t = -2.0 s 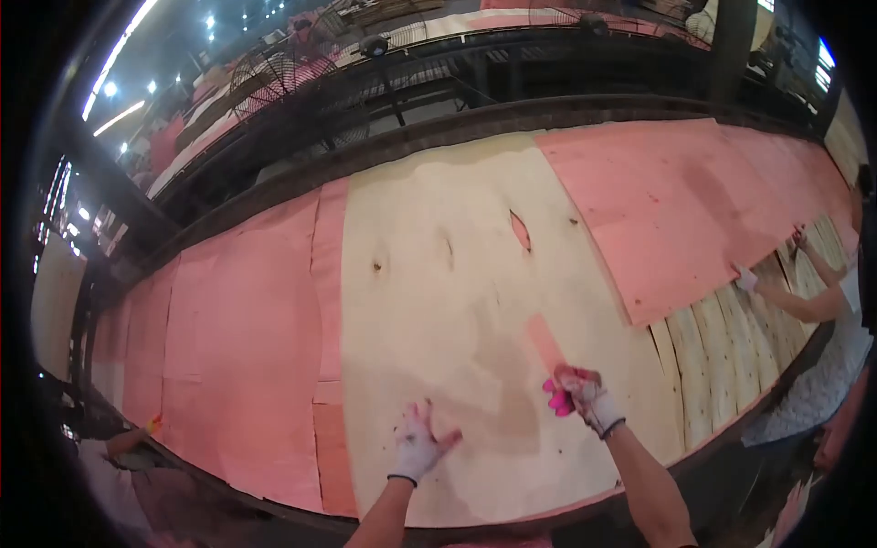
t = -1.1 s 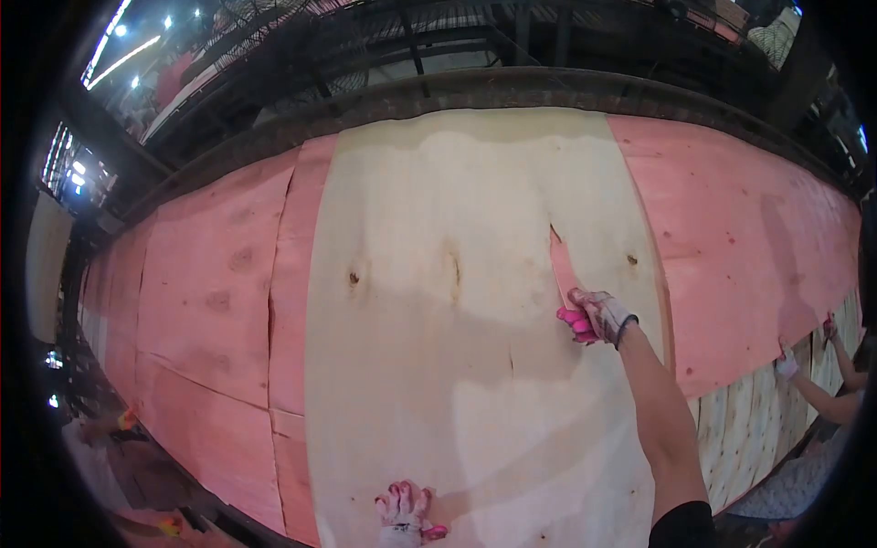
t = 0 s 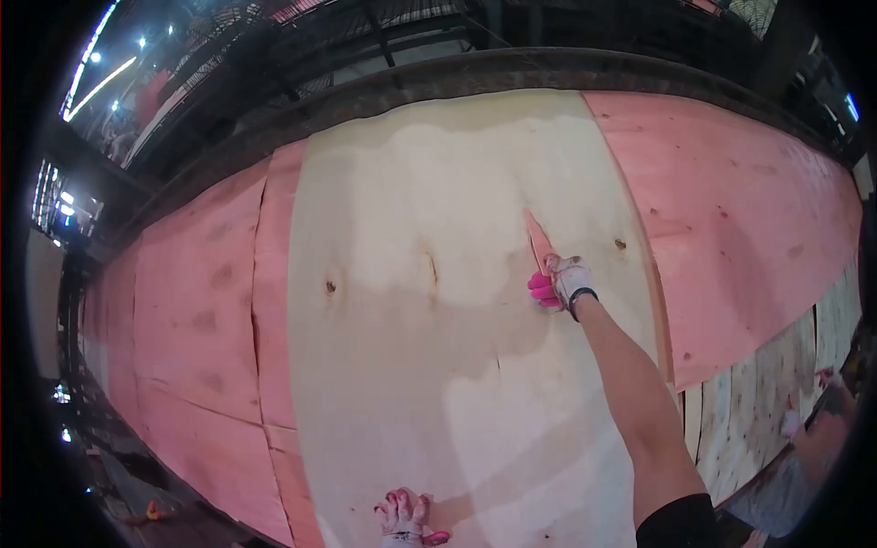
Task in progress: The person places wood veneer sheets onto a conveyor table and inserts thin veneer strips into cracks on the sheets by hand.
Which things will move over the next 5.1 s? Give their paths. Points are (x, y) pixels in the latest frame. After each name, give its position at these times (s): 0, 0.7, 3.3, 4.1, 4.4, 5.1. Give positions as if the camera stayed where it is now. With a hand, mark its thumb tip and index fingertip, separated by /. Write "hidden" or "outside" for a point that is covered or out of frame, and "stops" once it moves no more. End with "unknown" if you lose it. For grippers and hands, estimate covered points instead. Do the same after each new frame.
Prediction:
short pink veneer strip: (540, 247) (561, 255) stops
left hand: (445, 538)/(422, 498) (450, 544)/(423, 500) outside outside unknown
right hand: (549, 256)/(541, 268) (604, 281)/(609, 289) unknown

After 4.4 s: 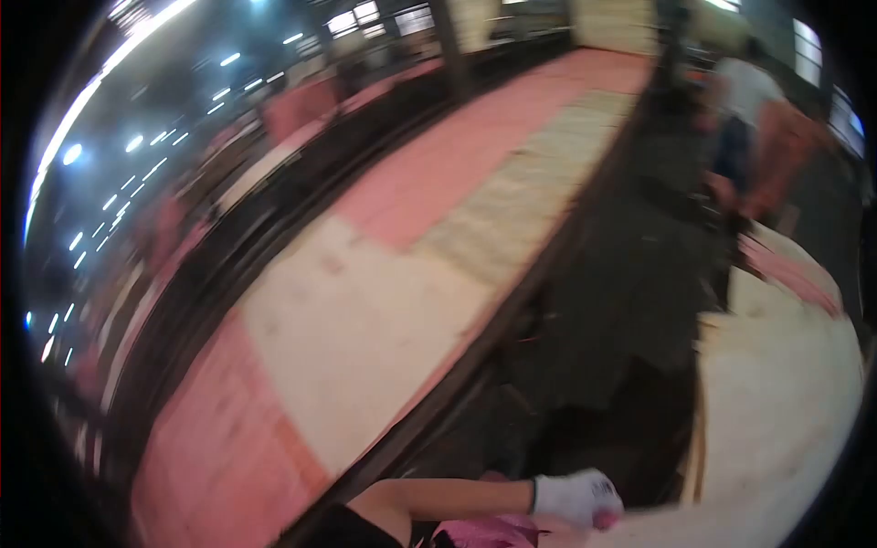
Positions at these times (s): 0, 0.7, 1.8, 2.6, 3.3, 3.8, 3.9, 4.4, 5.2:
large pale veneer sheet with two slits: (662, 519) (280, 451) (239, 431) (249, 439) (226, 444) (235, 466) stops

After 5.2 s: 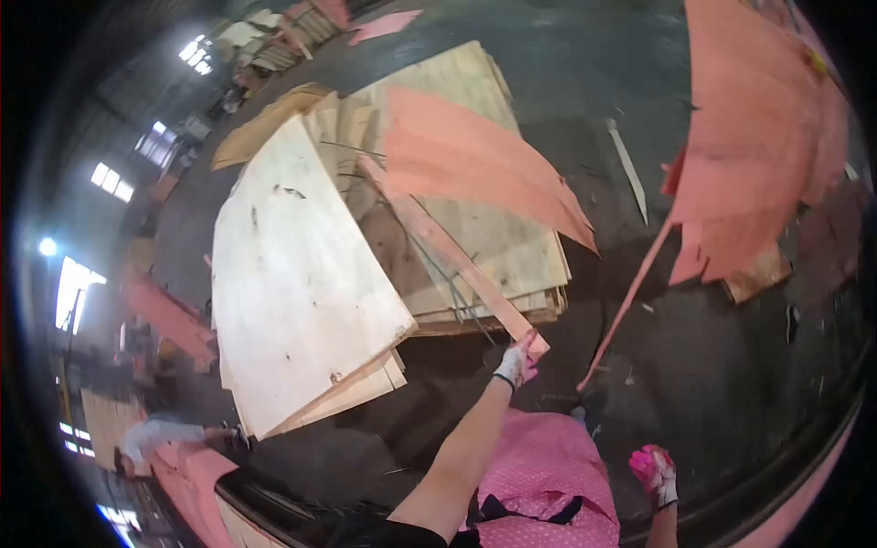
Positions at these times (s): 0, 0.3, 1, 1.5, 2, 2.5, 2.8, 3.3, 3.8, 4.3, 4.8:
long thin pink veneer strip: (625, 308) (625, 308) (634, 289) (628, 328) (865, 269) (741, 498) (715, 522) outside outside outside outside
wider pink veneer strip: (459, 260) (497, 264) hidden hidden hidden hidden hidden hidden hidden hidden hidden
left hand: (533, 333)/(525, 341) (564, 344)/(545, 333) (672, 225)/(661, 212) (662, 279)/(664, 275) unknown
right hand: (657, 450)/(648, 448) (682, 406)/(679, 402) (689, 450)/(683, 452) (688, 415)/(684, 417) outside unknown

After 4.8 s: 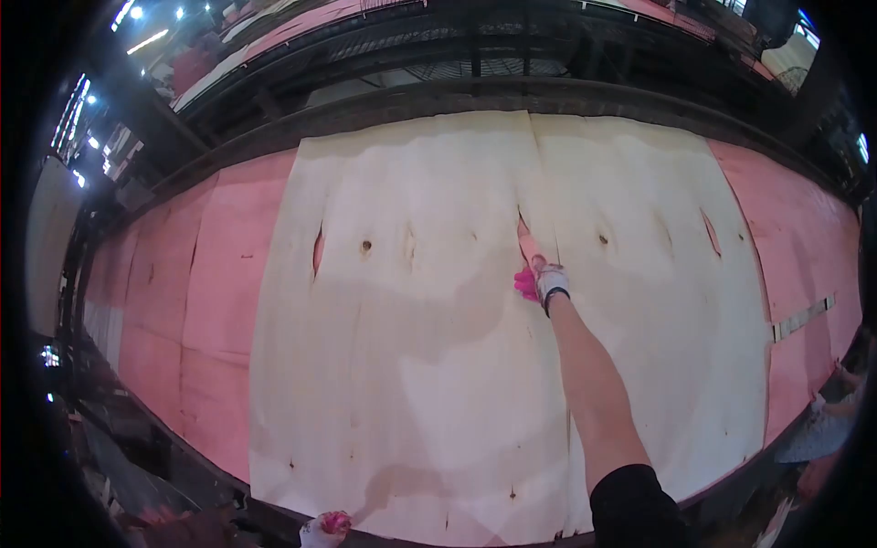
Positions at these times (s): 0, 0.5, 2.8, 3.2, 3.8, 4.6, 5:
long thin pink veneer strip: outside (298, 520) hidden hidden hidden (130, 474) hidden
small pink veneer piece: (529, 247) (524, 239) hidden (530, 272) stops
small pink veneer piece: hidden hidden hidden hidden hidden (126, 453) (263, 292)
left hand: (346, 521)/(343, 515) (376, 498)/(364, 493) unknown
right hand: (537, 256)/(531, 268) (525, 239)/(518, 257) unknown

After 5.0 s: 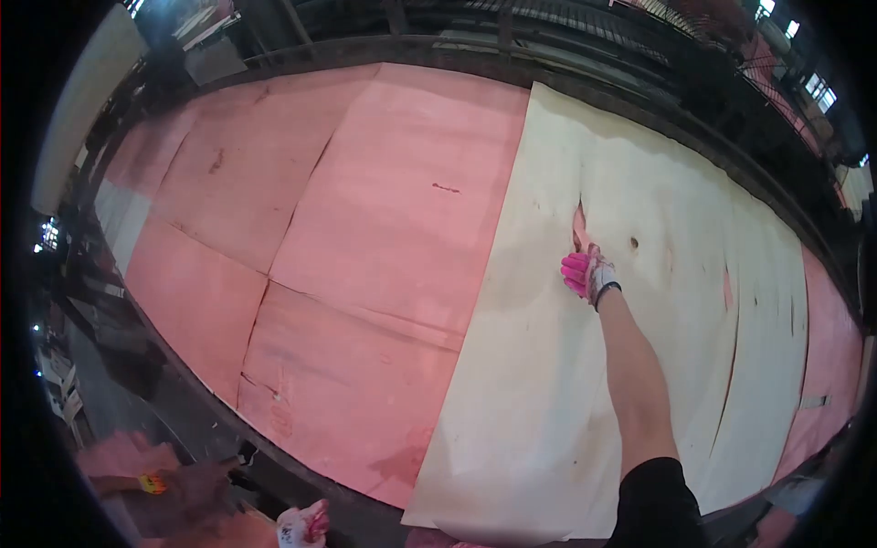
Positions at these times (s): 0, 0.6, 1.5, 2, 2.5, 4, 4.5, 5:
left hand: (303, 521)/(318, 508) (302, 515)/(312, 509) outside outside unknown
right hand: (593, 242)/(569, 255) (577, 229)/(571, 247) (542, 373)/(526, 368) outside unknown

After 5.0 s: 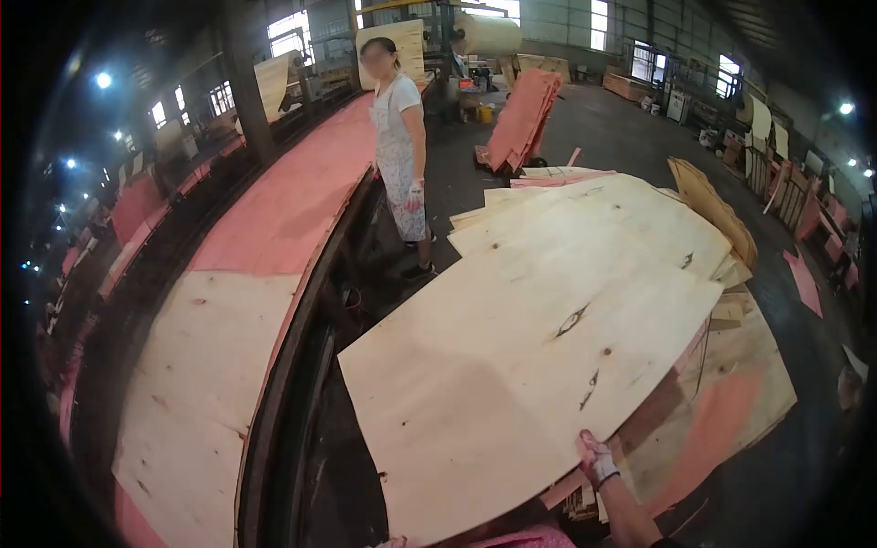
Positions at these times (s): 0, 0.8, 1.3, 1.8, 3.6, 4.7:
large pale veneer sheet with jagged crack: (528, 377) (446, 382) (410, 444) (356, 526) (204, 535) outside
left hand: outside/(405, 539) (382, 543)/(379, 521) unknown
right hand: (588, 435)/(583, 429) (495, 456)/(503, 461) unknown

